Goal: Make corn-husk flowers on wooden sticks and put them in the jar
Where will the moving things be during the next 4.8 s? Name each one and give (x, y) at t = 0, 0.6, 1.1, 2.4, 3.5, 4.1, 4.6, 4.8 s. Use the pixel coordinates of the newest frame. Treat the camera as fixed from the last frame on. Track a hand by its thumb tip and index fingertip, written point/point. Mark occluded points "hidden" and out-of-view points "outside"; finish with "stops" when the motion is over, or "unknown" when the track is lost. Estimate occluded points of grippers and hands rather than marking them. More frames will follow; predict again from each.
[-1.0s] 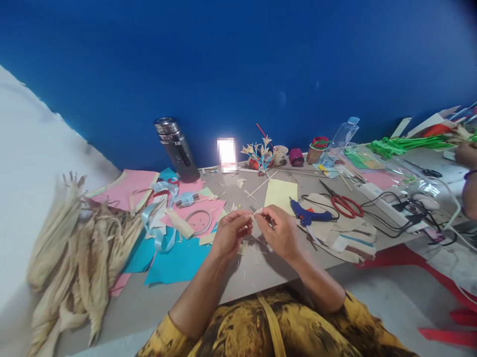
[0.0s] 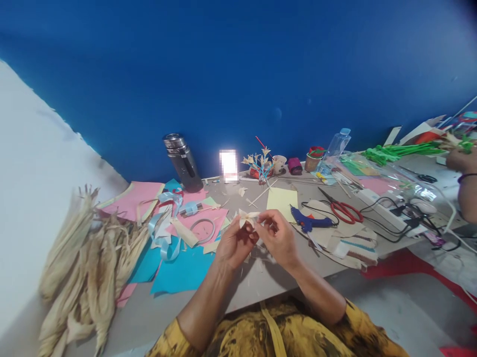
small corn-husk flower: (247, 218) (248, 216) (254, 218) (256, 221) (259, 223) stops
left hand: (246, 220)/(242, 221) (247, 219)/(244, 222) (255, 224)/(252, 225) (258, 227)/(256, 231) (265, 234)/(265, 242) (262, 231)/(264, 236) (263, 234)/(262, 238) (261, 231)/(260, 235)
right hand: (258, 227)/(260, 222) (249, 230)/(257, 206) (257, 222)/(258, 223) (266, 224)/(259, 221) (269, 226)/(268, 231) (271, 226)/(268, 231) (271, 228)/(266, 233) (273, 228)/(270, 224)

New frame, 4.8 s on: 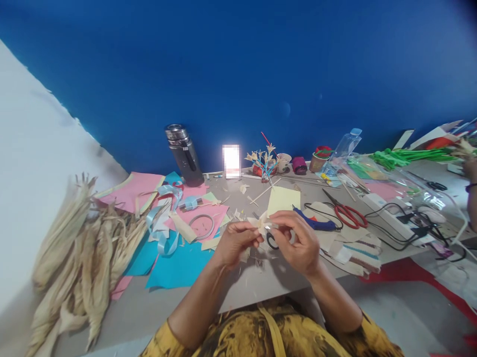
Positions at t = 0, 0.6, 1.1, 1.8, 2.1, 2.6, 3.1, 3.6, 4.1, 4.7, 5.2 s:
left hand: (262, 232)/(261, 235) (256, 224)/(257, 232) (259, 227)/(259, 233) (261, 229)/(259, 231) (260, 229)/(256, 233) (262, 230)/(258, 234) (263, 229)/(257, 233) (262, 227)/(258, 227) (260, 226)/(259, 228) (254, 223)/(252, 226) (258, 225)/(257, 231)
right hand: (275, 229)/(272, 225) (268, 228)/(267, 232) (265, 225)/(264, 227) (264, 228)/(265, 234) (268, 227)/(266, 231) (271, 224)/(263, 216) (273, 224)/(272, 226) (275, 222)/(272, 226) (273, 223)/(270, 227) (285, 229)/(284, 232) (265, 225)/(266, 236)

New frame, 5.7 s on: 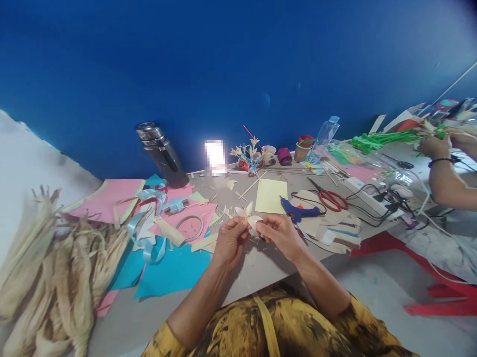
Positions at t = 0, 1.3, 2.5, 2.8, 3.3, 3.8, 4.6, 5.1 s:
small corn-husk flower: (250, 218) (263, 204) (270, 206) (270, 207) (269, 207) (269, 208) (257, 201) (260, 204)
blue hot glue gun: (295, 211) (306, 203) (301, 212) (302, 213) (301, 215) (302, 216) (293, 213) (308, 215)
left hand: (249, 221)/(246, 226) (263, 203)/(259, 203) (270, 206)/(265, 208) (270, 206)/(266, 209) (269, 206)/(265, 208) (269, 207)/(265, 209) (259, 201)/(254, 203) (260, 201)/(255, 203)
right hand: (257, 225)/(258, 233) (311, 213)/(305, 202) (307, 225)/(302, 227) (307, 226)/(302, 228) (308, 227)/(303, 230) (307, 230)/(303, 231) (300, 222)/(296, 215) (282, 204)/(282, 203)

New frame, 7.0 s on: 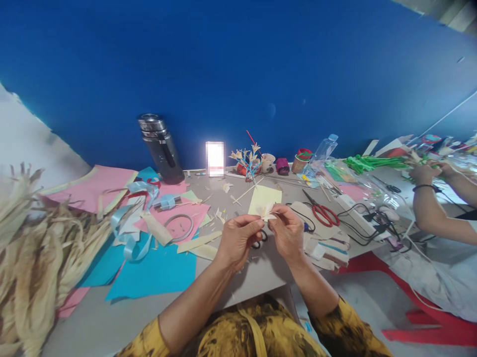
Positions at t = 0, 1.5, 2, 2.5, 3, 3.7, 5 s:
small corn-husk flower: (265, 215) (266, 226) (260, 225) (271, 223) (265, 224) (249, 225) (254, 221)
left hand: (266, 222)/(261, 223) (260, 228)/(260, 233) (257, 225)/(261, 231) (269, 226)/(271, 232) (265, 227)/(264, 226) (252, 225)/(249, 226) (256, 227)/(254, 231)
right hand: (269, 215)/(269, 216) (265, 229)/(266, 228) (267, 225)/(266, 228) (273, 223)/(271, 224) (268, 229)/(265, 229) (254, 229)/(253, 231) (257, 222)/(257, 226)

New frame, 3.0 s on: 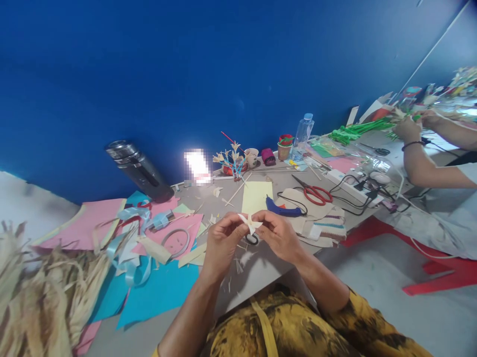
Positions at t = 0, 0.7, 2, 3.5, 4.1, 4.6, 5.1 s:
small corn-husk flower: (250, 223) (234, 227) (239, 223) (241, 226) (232, 227) (205, 225) (199, 222)
left hand: (249, 226)/(249, 225) (235, 228)/(234, 228) (241, 228)/(240, 232) (240, 229)/(242, 243) (228, 230)/(226, 241) (207, 228)/(201, 235) (188, 228)/(192, 232)
right hand: (253, 227)/(252, 227) (240, 230)/(240, 232) (242, 222)/(245, 225) (241, 227)/(248, 223) (244, 236)/(245, 237) (245, 257)/(246, 260) (246, 267)/(245, 272)

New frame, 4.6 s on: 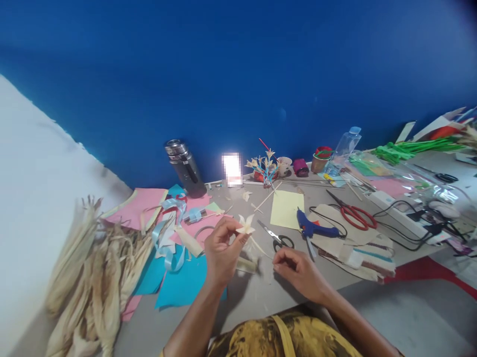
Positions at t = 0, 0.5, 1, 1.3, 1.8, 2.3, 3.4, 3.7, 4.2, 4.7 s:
small corn-husk flower: (246, 227) (241, 223) (238, 215) (241, 219) (237, 220) (240, 223) (242, 224) (249, 226) (253, 223) (258, 224)
left hand: (248, 230)/(242, 236) (230, 227)/(234, 232) (233, 222)/(230, 226) (240, 225)/(236, 227) (237, 224)/(232, 226) (237, 227)/(237, 227) (248, 228)/(243, 231) (254, 232)/(252, 232) (256, 231)/(251, 230) (257, 231)/(255, 234)
right hand: (277, 267)/(276, 270) (274, 278)/(273, 283) (275, 275)/(275, 280) (276, 274)/(277, 279) (276, 275)/(278, 280) (277, 276)/(273, 280) (255, 231)/(251, 226) (254, 231)/(254, 227) (259, 222)/(259, 222) (264, 221)/(266, 226)

